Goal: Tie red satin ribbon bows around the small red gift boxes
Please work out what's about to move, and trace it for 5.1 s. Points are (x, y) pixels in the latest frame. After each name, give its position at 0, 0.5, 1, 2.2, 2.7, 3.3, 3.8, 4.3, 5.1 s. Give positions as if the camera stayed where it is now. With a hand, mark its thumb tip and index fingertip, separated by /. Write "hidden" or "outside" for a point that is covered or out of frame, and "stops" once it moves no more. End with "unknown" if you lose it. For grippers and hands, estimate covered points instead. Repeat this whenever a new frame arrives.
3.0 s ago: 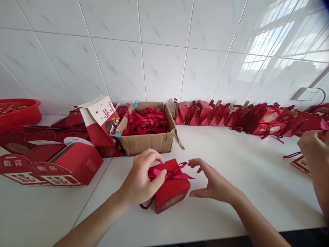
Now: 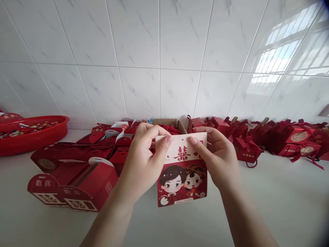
red and white gift box with cartoon couple: (182, 170) (182, 168) (217, 169) (201, 230) (201, 233) (201, 229) (201, 227) (202, 229) (199, 224)
cardboard box of red ribbons: (167, 127) (167, 127) (167, 127) (167, 147) stops
left hand: (169, 136)/(170, 143) (175, 131)/(173, 138) (176, 150)/(174, 145) (160, 178)/(170, 184) (163, 149)/(165, 146) (155, 172)/(160, 170) (162, 154)/(164, 153) (155, 161)/(163, 168) (167, 145)/(165, 146)
right hand: (191, 138)/(193, 131) (201, 134)/(209, 145) (215, 135)/(222, 136) (182, 215)/(172, 183) (183, 220)/(173, 185) (183, 216)/(172, 183) stops

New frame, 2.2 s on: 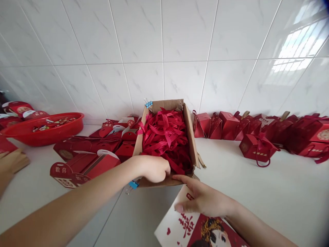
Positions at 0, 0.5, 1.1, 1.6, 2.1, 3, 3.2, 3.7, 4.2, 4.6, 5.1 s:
red and white gift box with cartoon couple: (198, 225) (198, 227) (198, 224) (198, 221) (199, 223) (197, 219) (197, 218) (196, 211) (203, 191) (209, 173) (186, 170)
cardboard box of red ribbons: (166, 143) (167, 143) (168, 143) (168, 143) (168, 143) (168, 142) (168, 142) (165, 142) (158, 144) stops
dark red strap with flower-shaped end: hidden hidden hidden hidden hidden (170, 140) (167, 140) (164, 128) (159, 120) (158, 130) (175, 129)
left hand: (158, 173)/(169, 178) (165, 145)/(167, 142) (157, 166)/(162, 165) (163, 150)/(166, 148) (157, 155)/(164, 163) (168, 141)/(167, 142) (165, 137)/(163, 140) (162, 117)/(160, 123) (158, 112)/(155, 117) (155, 117)/(148, 116) (173, 126)/(175, 119)
right hand: (178, 209)/(171, 178) (178, 213)/(172, 180) (179, 210)/(172, 178) (179, 209)/(171, 178) (180, 207)/(172, 178) (180, 209)/(171, 178) (180, 209)/(171, 177) (178, 197)/(173, 162) unknown

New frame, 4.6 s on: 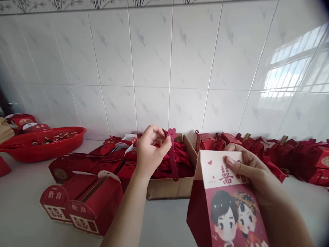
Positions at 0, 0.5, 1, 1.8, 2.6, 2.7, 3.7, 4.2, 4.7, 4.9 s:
red and white gift box with cartoon couple: (227, 202) (199, 194) (195, 189) (195, 190) (206, 198) (207, 197) (211, 194) (216, 199) (215, 205) (213, 207)
dark red strap with flower-shaped end: (172, 151) (189, 151) (186, 149) (186, 148) (192, 150) (191, 148) (194, 151) (197, 155) stops
left hand: (170, 138)/(163, 137) (187, 148)/(189, 140) (183, 145)/(189, 134) (187, 146)/(184, 144) (188, 151)/(189, 153) (189, 151)/(189, 153) (188, 151)/(190, 157) (192, 156)/(194, 156) (201, 160)/(200, 154) (200, 159)/(200, 152)
right hand: (225, 160)/(230, 160) (196, 173)/(196, 170) (193, 165)/(189, 153) (192, 164)/(188, 147) (198, 173)/(191, 148) (198, 173)/(191, 148) (201, 170)/(193, 150) (211, 176)/(200, 160) (215, 187)/(204, 161) (213, 189)/(202, 160)

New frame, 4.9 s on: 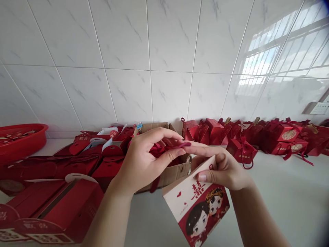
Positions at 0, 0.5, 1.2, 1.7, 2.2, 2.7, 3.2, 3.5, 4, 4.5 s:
red and white gift box with cartoon couple: (197, 200) (199, 208) (207, 208) (216, 213) (229, 222) (223, 180) (219, 187) (217, 187) (218, 189) (218, 190)
dark red strap with flower-shaped end: (180, 146) (180, 143) (186, 156) (190, 177) (205, 195) (172, 163) (208, 170) (207, 171) (206, 171) (204, 172)
left hand: (183, 149)/(183, 141) (179, 146)/(182, 140) (190, 161)/(186, 143) (205, 161)/(206, 178) (221, 205)/(205, 191) (179, 163)/(179, 162) (197, 164)/(213, 169) (196, 166)/(209, 169) (195, 167)/(207, 169) (192, 167)/(205, 171)
right hand: (197, 180)/(184, 150) (196, 184)/(180, 147) (212, 187)/(197, 156) (234, 209)/(213, 173) (247, 221)/(226, 192) (222, 153)/(217, 145) (219, 156)/(212, 153) (219, 160)/(209, 159) (220, 164)/(209, 164) (218, 164)/(206, 165)

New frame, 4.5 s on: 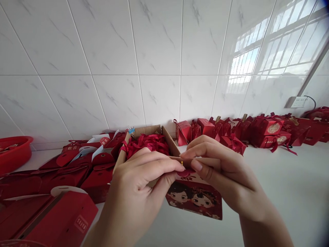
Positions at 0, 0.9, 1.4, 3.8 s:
red and white gift box with cartoon couple: (195, 189) (193, 191) (194, 190) (170, 206)
dark red strap with flower-shaped end: (184, 173) (182, 173) (183, 172) (154, 200)
left hand: (174, 169)/(185, 172) (172, 167)/(183, 172) (170, 164)/(184, 170) (154, 177)/(160, 169)
right hand: (195, 164)/(183, 166) (191, 163)/(179, 165) (191, 160)/(179, 165) (191, 218)/(190, 218)

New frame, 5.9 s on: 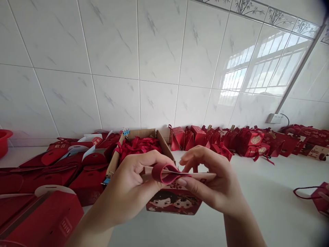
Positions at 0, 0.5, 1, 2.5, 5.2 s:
red and white gift box with cartoon couple: (176, 192) (172, 186) (170, 182) (177, 217) (203, 151)
dark red strap with flower-shaped end: (163, 173) (166, 171) (164, 162) (166, 170) hidden
left hand: (175, 175)/(178, 177) (171, 169)/(176, 173) (171, 166)/(173, 160) (169, 170)/(171, 170) unknown
right hand: (181, 180)/(184, 167) (178, 178)/(176, 170) (179, 168)/(182, 168) (172, 185)/(178, 183) (207, 180)/(200, 172)

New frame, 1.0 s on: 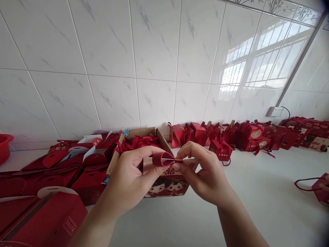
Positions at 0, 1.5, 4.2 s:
red and white gift box with cartoon couple: (169, 180) (176, 214) (202, 147)
dark red strap with flower-shaped end: (162, 160) (165, 168) hidden
left hand: (169, 163)/(171, 157) (168, 167)/(170, 167) unknown
right hand: (177, 165)/(180, 165) (171, 182)/(177, 180) (207, 175)/(200, 168)

